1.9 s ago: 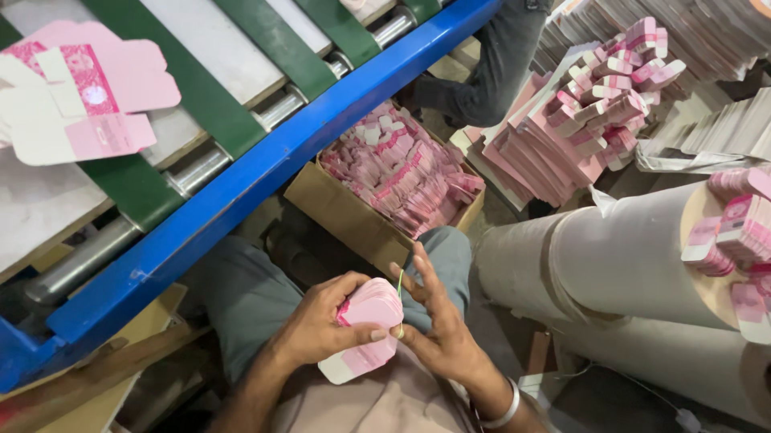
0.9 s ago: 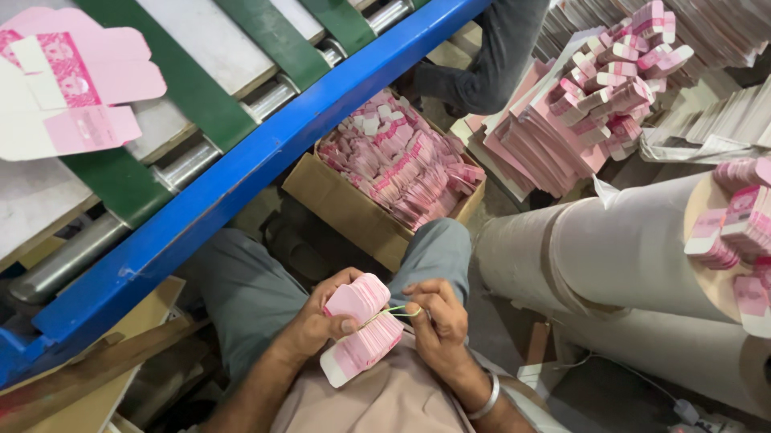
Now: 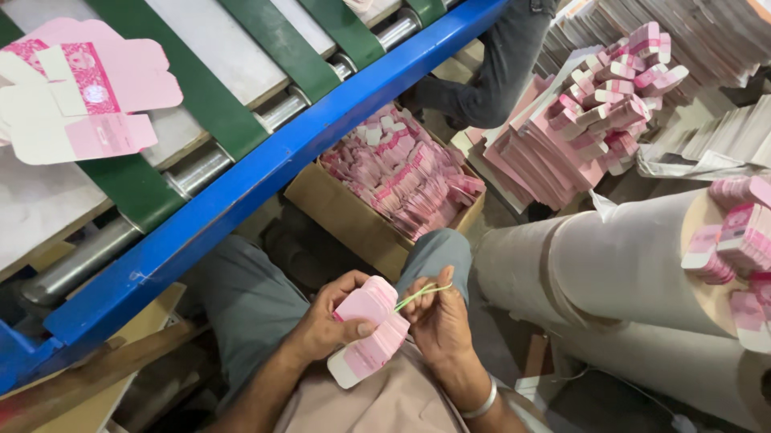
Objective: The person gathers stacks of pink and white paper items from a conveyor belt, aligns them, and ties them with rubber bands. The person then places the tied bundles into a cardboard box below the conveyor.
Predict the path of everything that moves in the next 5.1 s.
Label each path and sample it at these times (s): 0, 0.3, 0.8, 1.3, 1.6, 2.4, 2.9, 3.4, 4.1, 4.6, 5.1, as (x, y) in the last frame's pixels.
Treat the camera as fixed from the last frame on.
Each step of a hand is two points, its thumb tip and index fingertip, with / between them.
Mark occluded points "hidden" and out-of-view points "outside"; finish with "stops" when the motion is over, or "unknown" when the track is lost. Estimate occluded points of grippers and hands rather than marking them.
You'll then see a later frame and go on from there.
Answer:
stack of pink and white flat cartons: (366, 330) (366, 321) (365, 320) (358, 321) (354, 338) (347, 342) (341, 299) (380, 285) (286, 68) outside outside
yellow-green rubber band: (417, 296) (413, 290) (417, 302) (411, 314) (403, 325) hidden hidden hidden hidden hidden hidden
left hand: (372, 327)/(380, 293) (363, 310)/(376, 288) (364, 300)/(375, 280) (387, 337)/(364, 284) (381, 362)/(361, 310) (387, 370)/(368, 286) (336, 268)/(350, 249) (368, 270)/(364, 243) (210, 298)/(117, 222) (197, 299)/(141, 211) (196, 297)/(148, 199)
right hand: (452, 271)/(429, 303) (449, 270)/(429, 292) (453, 285)/(411, 264) (392, 343)/(404, 271) (382, 361)/(390, 286) (379, 350)/(369, 304) (362, 326)/(378, 262) (379, 296)/(405, 246) (331, 77)/(325, 59) outside (250, 2)/outside

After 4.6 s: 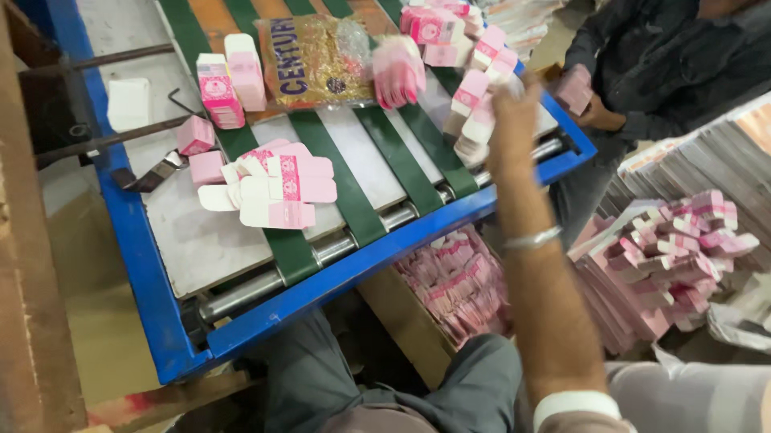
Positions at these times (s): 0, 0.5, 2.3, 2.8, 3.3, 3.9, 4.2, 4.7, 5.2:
thin bunch of pink flat cartons: (525, 273) (525, 273) (525, 273) (525, 273) (525, 273) (525, 273) (525, 273) (525, 273) (530, 227)
left hand: (359, 322)/(347, 256) (359, 320)/(354, 250) (441, 310)/(452, 265) (407, 258)/(417, 211) (435, 293)/(440, 245) (488, 251)/(489, 220) (445, 278)/(443, 244) (494, 244)/(497, 220) (492, 224)/(506, 214)
right hand: (505, 89)/(530, 76) (414, 131)/(409, 101) (522, 282)/(523, 276) (503, 264)/(519, 250) (481, 250)/(490, 238) (508, 284)/(532, 265) (499, 279)/(516, 253) (501, 258)/(505, 245) (490, 264)/(491, 266)

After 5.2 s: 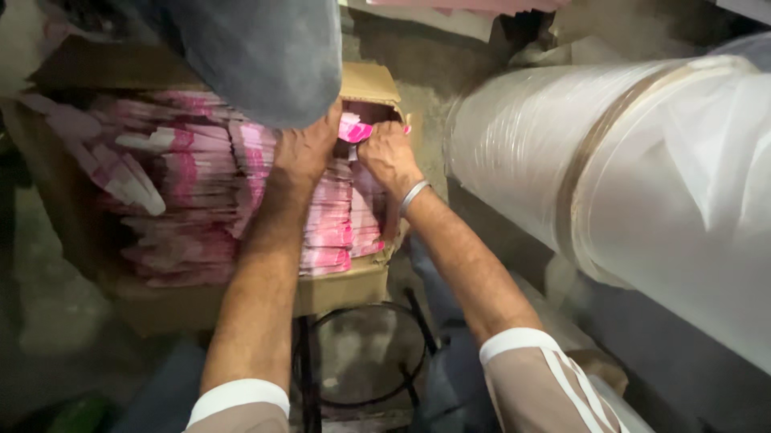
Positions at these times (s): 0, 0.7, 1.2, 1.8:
thin bunch of pink flat cartons: (365, 132) (367, 153) (415, 190) (408, 177)
left hand: (321, 107)/(331, 73) (323, 84)/(326, 41) (325, 113)/(324, 81) (330, 93)/(321, 59)
right hand: (372, 148)/(376, 147) (391, 174)/(390, 164) (406, 195)/(417, 189) (402, 187)/(409, 178)

